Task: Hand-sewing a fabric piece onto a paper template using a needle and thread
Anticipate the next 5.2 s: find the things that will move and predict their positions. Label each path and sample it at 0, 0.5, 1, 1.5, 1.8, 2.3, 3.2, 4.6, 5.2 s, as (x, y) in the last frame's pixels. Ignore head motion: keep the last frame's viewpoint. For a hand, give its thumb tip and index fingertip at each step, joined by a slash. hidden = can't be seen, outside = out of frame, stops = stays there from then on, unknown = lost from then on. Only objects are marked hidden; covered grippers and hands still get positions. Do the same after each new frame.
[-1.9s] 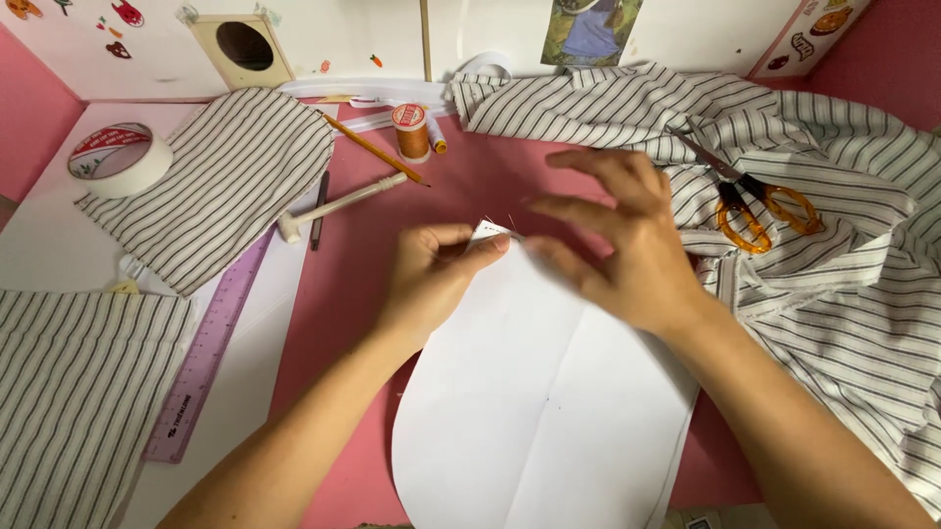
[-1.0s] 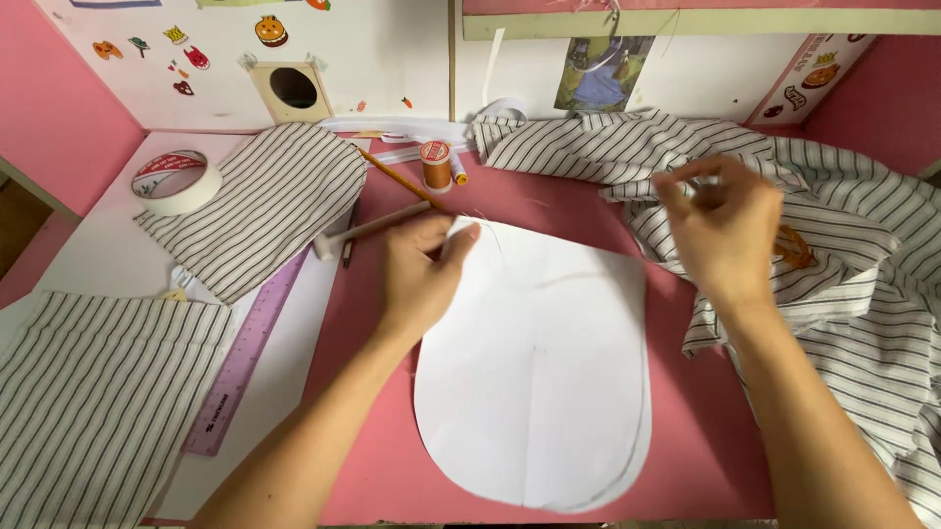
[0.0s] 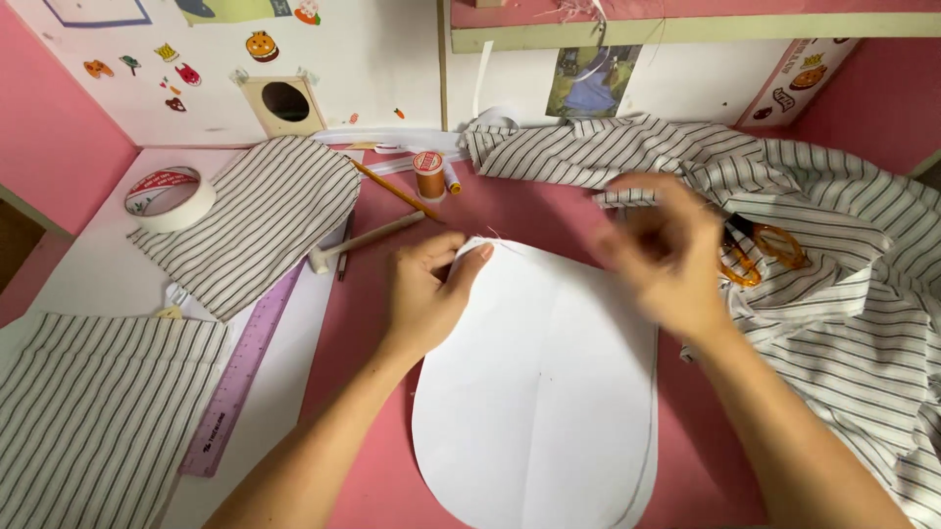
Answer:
white paper template with striped fabric backing: (537, 382) (528, 362) (544, 382) (559, 386) (567, 388) (567, 385) (549, 365) (510, 435) (493, 433)
sewing needle with orange thread: (605, 206) (585, 234) (552, 245) (523, 255) (523, 263) (523, 260) (522, 260) (524, 287) hidden
left hand: (485, 255)/(484, 264) (457, 240)/(458, 252) (494, 257)/(483, 270) (506, 262)/(488, 282) (511, 270)/(497, 286) (510, 267)/(498, 282) (486, 259)/(499, 254) (520, 302)/(515, 296) (493, 291)/(490, 289)
right hand: (597, 231)/(611, 188) (584, 234)/(581, 232) (493, 352)/(480, 326) (532, 268)/(526, 253) (533, 275)/(524, 277) (534, 271)/(525, 274) (530, 273)/(518, 280) (530, 301)/(527, 288) (651, 207)/(675, 195)

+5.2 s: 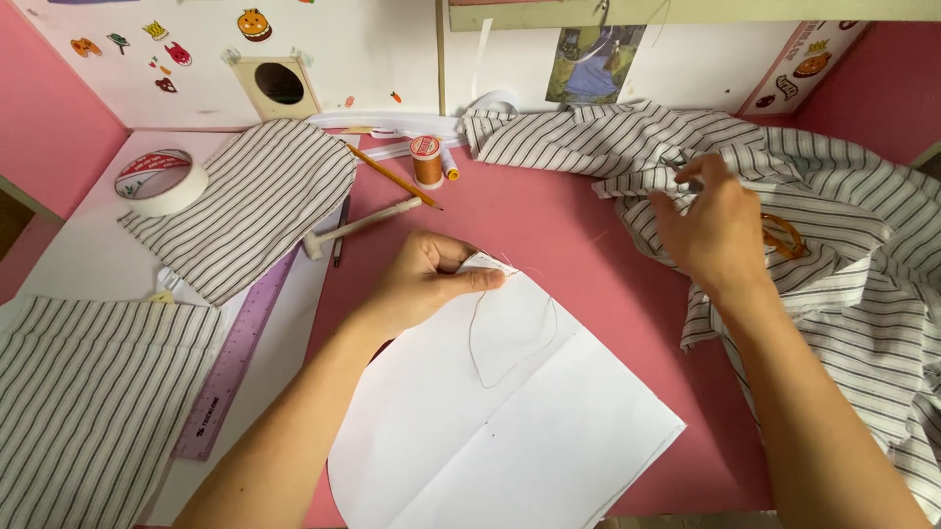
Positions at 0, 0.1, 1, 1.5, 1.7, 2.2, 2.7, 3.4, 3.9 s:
white paper template with striped fabric backing: (493, 422) (493, 423) (503, 417) (481, 410) (484, 406) (495, 427) (497, 419) (525, 400) (533, 391)
sewing needle with orange thread: hidden hidden (613, 192) (580, 227) (566, 241) (531, 277) (674, 188) (578, 217) (534, 252)
left hand: (494, 280)/(490, 277) (494, 284)/(493, 278) (501, 273)/(463, 293) (491, 265)/(421, 268) (492, 267)/(428, 271) (503, 284)/(489, 295) (493, 274)/(476, 289) (497, 264)/(487, 279) (497, 256)/(484, 276)
right hand: (655, 196)/(679, 184) (641, 206)/(636, 186) (615, 183)/(625, 208) (701, 155)/(742, 162) (631, 228)/(685, 178) (539, 264)/(528, 258) (661, 197)/(654, 191) (591, 235)/(582, 211) (546, 266)/(545, 273)

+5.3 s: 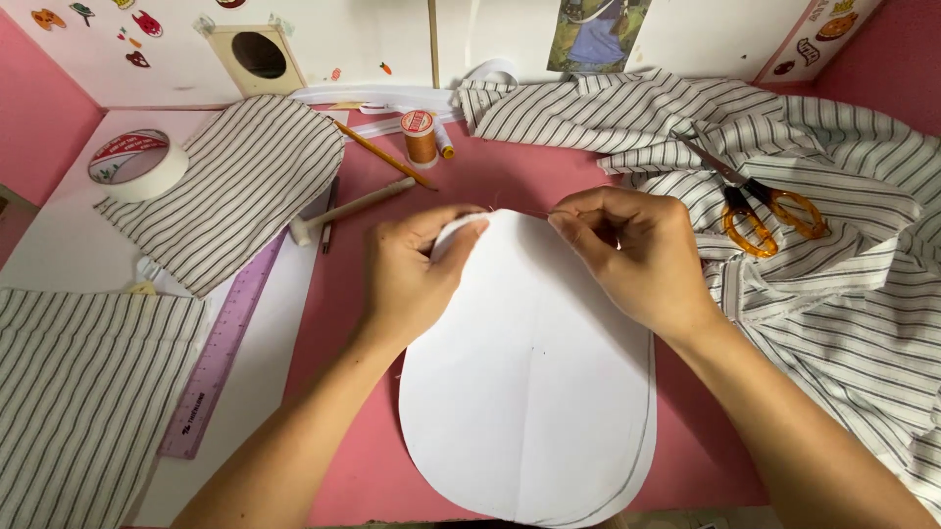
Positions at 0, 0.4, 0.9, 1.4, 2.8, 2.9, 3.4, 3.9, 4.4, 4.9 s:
white paper template with striped fabric backing: (529, 363) (526, 370) (529, 378) (525, 380) (518, 425) (519, 426) (527, 430) (529, 407) (553, 387) (503, 294)
sewing needle with orange thread: (545, 217) (533, 237) (537, 252) (537, 259) (531, 259) (530, 256) (525, 260) (586, 185) (515, 235) hidden
left hand: (477, 220)/(487, 211) (503, 258)/(518, 268) (517, 267)/(520, 279) (519, 270)/(521, 279) (514, 270)/(491, 296) (517, 267)/(479, 296) (524, 264)/(490, 295) (493, 255)/(492, 251) (505, 248)/(502, 245) (403, 189)/(409, 199)
right hand: (560, 217)/(552, 216) (563, 246)/(552, 239) (564, 249)/(549, 252) (564, 254)/(542, 256) (551, 248)/(538, 247) (548, 250)/(540, 249) (534, 267)/(525, 273) (589, 190)/(587, 179) (531, 240)/(529, 243) (734, 109)/(735, 128)

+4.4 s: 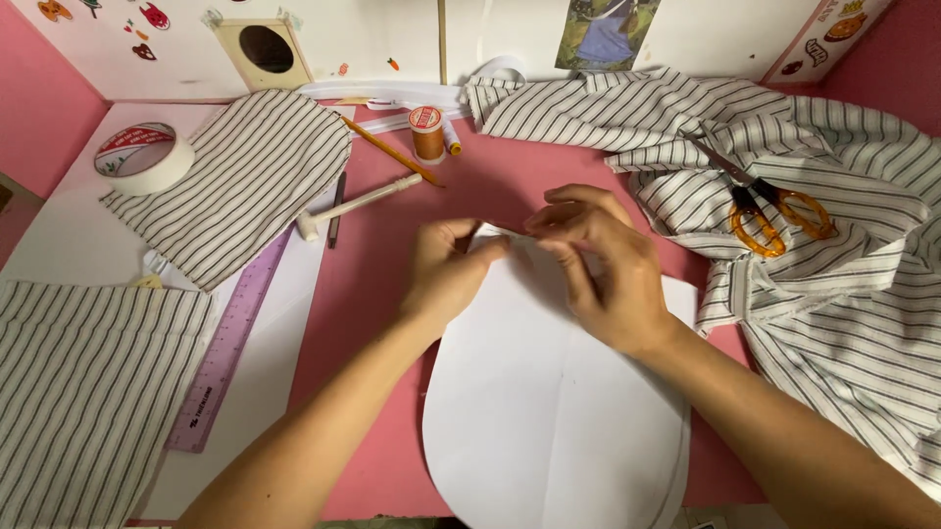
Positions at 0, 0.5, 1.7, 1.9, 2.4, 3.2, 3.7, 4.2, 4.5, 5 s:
white paper template with striped fabric backing: (559, 385) (508, 291) (572, 349) (568, 340) (540, 327) (597, 358) (609, 345) (608, 348) (596, 344) (550, 305)
sewing needle with orange thread: (525, 232) hidden (524, 239) (560, 222) (635, 185) (513, 250) (527, 236) (525, 229) (506, 256) (508, 256)
left hand: (511, 245)/(508, 243) (410, 185)/(416, 195) (505, 230)/(523, 211) (494, 223)/(514, 206) (464, 197)/(472, 186) (504, 234)/(510, 219) (507, 232)/(509, 262) (486, 208)/(491, 244) (468, 206)/(476, 240) (433, 191)/(444, 217)
right hand: (541, 237)/(539, 240) (744, 109)/(746, 127) (529, 237)/(531, 233) (547, 255)/(557, 217) (655, 189)/(637, 192) (529, 256)/(524, 254) (539, 234)/(532, 252) (535, 233)/(524, 257) (522, 257)/(507, 264) (469, 442)/(469, 446)

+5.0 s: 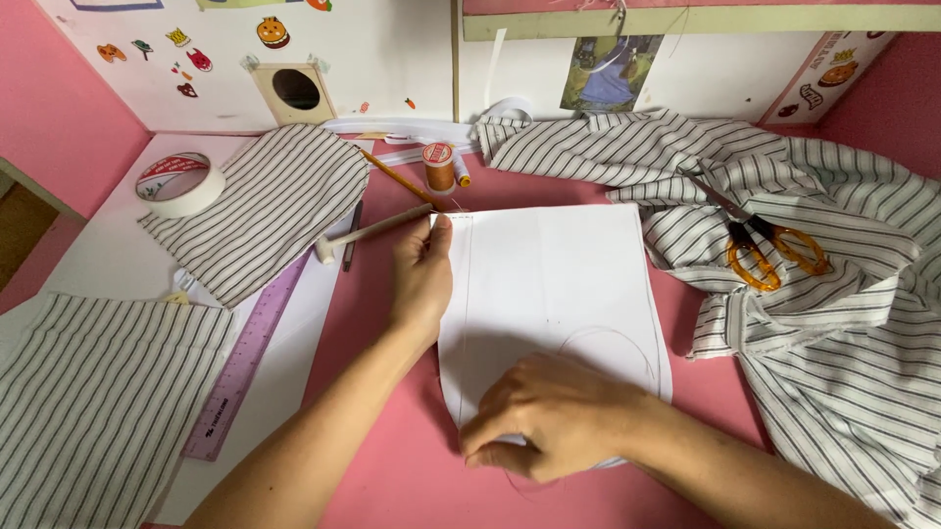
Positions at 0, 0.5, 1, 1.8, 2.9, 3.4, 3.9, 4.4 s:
white paper template with striped fabric backing: (551, 331) (518, 287) (582, 363) (583, 384) (585, 390) (586, 386) (555, 363) (554, 411)
sewing needle with orange thread: (510, 282) (512, 282) (514, 282) (564, 248) (533, 255) (535, 254) (531, 252) (547, 271)
left hand: (443, 220)/(453, 244) (399, 197)/(405, 233) (487, 234)/(517, 229) (517, 260)/(502, 282) (521, 263)/(510, 272) (519, 268)/(522, 256) (493, 255)/(524, 255) (527, 275)/(540, 272)
right hand: (467, 459)/(468, 464) outside/(496, 459) (516, 286)/(513, 291) (577, 266)/(572, 238) (542, 264)/(539, 270) (539, 261)/(538, 266) (540, 261)/(560, 248) (553, 239)/(552, 250)

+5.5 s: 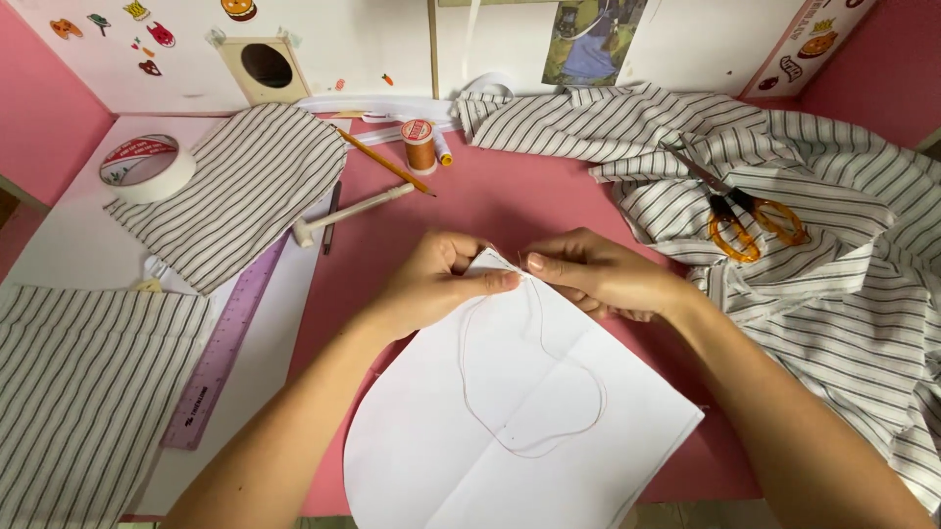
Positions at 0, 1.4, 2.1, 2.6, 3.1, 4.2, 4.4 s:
white paper template with striped fabric backing: (510, 423) (489, 418) (538, 373) (548, 369) (560, 374) (527, 374) (527, 375)
sewing needle with orange thread: (522, 262) hidden (511, 239) (530, 237) (524, 242) (549, 259) (549, 262)
left hand: (517, 282)/(510, 279) (500, 265)/(475, 283) (491, 235)/(474, 261) (495, 232)/(483, 256) (507, 256)/(520, 246) (528, 267)/(522, 283) (529, 268)/(523, 283)
right hand: (532, 262)/(512, 271) (649, 190)/(677, 184) (521, 249)/(527, 249) (534, 246)/(538, 251) (531, 248)/(537, 252) (562, 273)/(568, 261) (570, 270)/(567, 266)

